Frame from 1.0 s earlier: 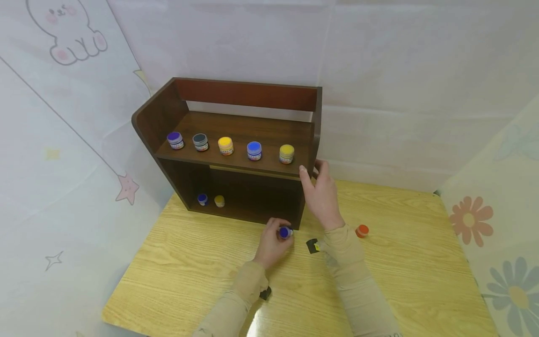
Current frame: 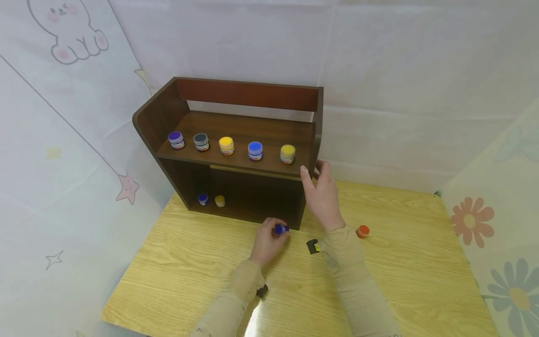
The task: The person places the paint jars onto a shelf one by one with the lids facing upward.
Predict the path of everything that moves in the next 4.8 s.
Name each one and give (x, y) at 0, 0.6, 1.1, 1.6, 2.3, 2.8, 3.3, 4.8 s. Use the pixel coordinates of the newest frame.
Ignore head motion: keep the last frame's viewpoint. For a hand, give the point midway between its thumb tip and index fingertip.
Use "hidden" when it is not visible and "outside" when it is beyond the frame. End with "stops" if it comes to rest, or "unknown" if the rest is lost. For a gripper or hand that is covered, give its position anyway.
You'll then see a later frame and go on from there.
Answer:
dark blue paint jar: (280, 229) (274, 224) (265, 220) (259, 216) (244, 210) (242, 205) stops
left hand: (293, 231) (284, 225) (274, 220) (268, 215) (254, 209) (250, 204) (245, 202) (245, 205)

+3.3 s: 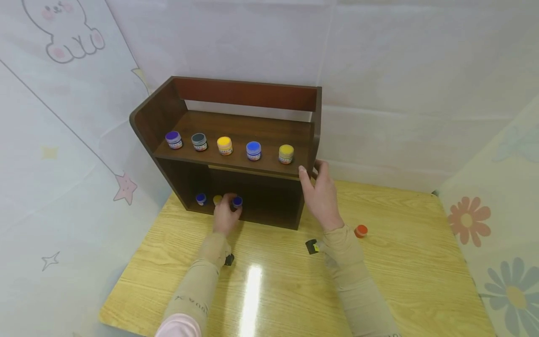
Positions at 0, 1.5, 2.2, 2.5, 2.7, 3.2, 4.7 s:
left hand: (243, 202) (243, 204) (244, 204) (245, 203) (247, 205) (236, 195) (146, 145)

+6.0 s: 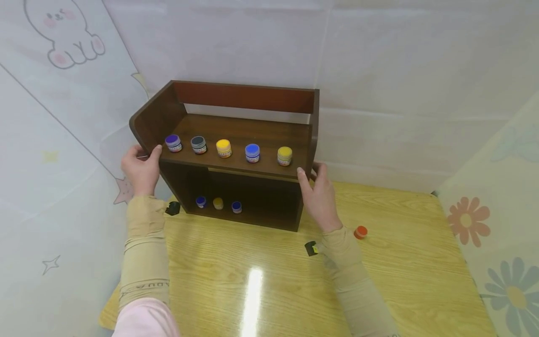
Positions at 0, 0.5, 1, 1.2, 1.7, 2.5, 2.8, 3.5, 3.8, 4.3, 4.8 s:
right hand: (310, 166) (310, 166) (311, 171) (315, 174) (338, 177) (376, 188) (378, 202) (368, 223) (366, 227) (361, 232) (359, 235)

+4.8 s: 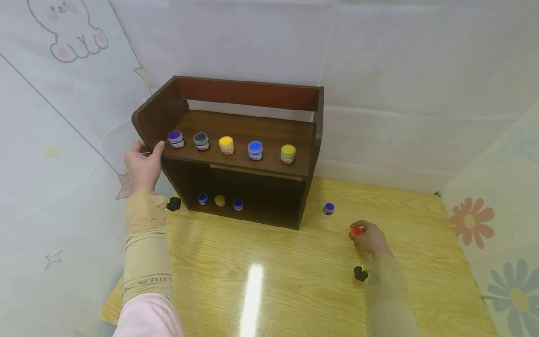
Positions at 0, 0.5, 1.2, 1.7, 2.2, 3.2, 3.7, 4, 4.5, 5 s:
red paint jar: (355, 233) (352, 232) (348, 223) (347, 218) (347, 207) (356, 183) (331, 188) (306, 202) (273, 219) (263, 213)
right hand: (361, 234) (357, 233) (352, 222) (352, 218) (352, 208) (361, 181) (335, 191) (309, 205) (274, 223) (266, 216)

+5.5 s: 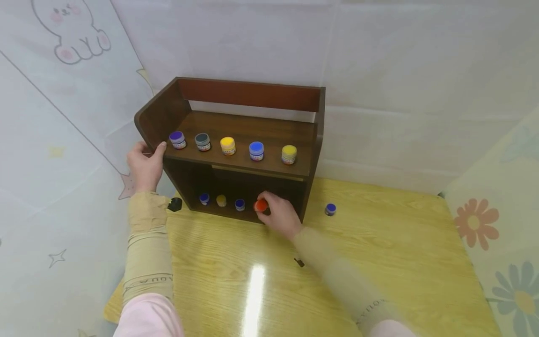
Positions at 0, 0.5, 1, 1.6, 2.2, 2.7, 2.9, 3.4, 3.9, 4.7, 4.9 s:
right hand: (263, 208) (267, 201) (268, 207) (264, 210) (266, 208) (264, 210) (262, 205) (254, 200) (249, 202) (258, 203) (261, 204)

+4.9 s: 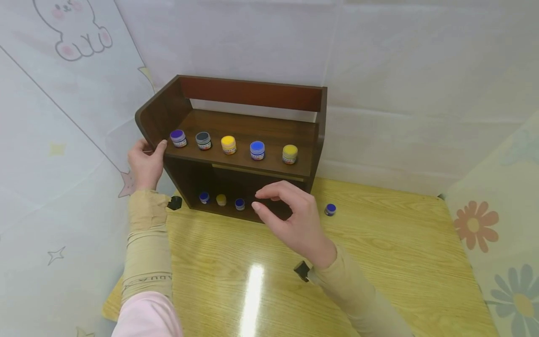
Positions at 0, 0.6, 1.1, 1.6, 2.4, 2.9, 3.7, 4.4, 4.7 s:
right hand: (261, 204) (276, 202) (298, 191) (327, 181) (356, 166) (361, 168) (351, 180) (340, 188) (336, 195)

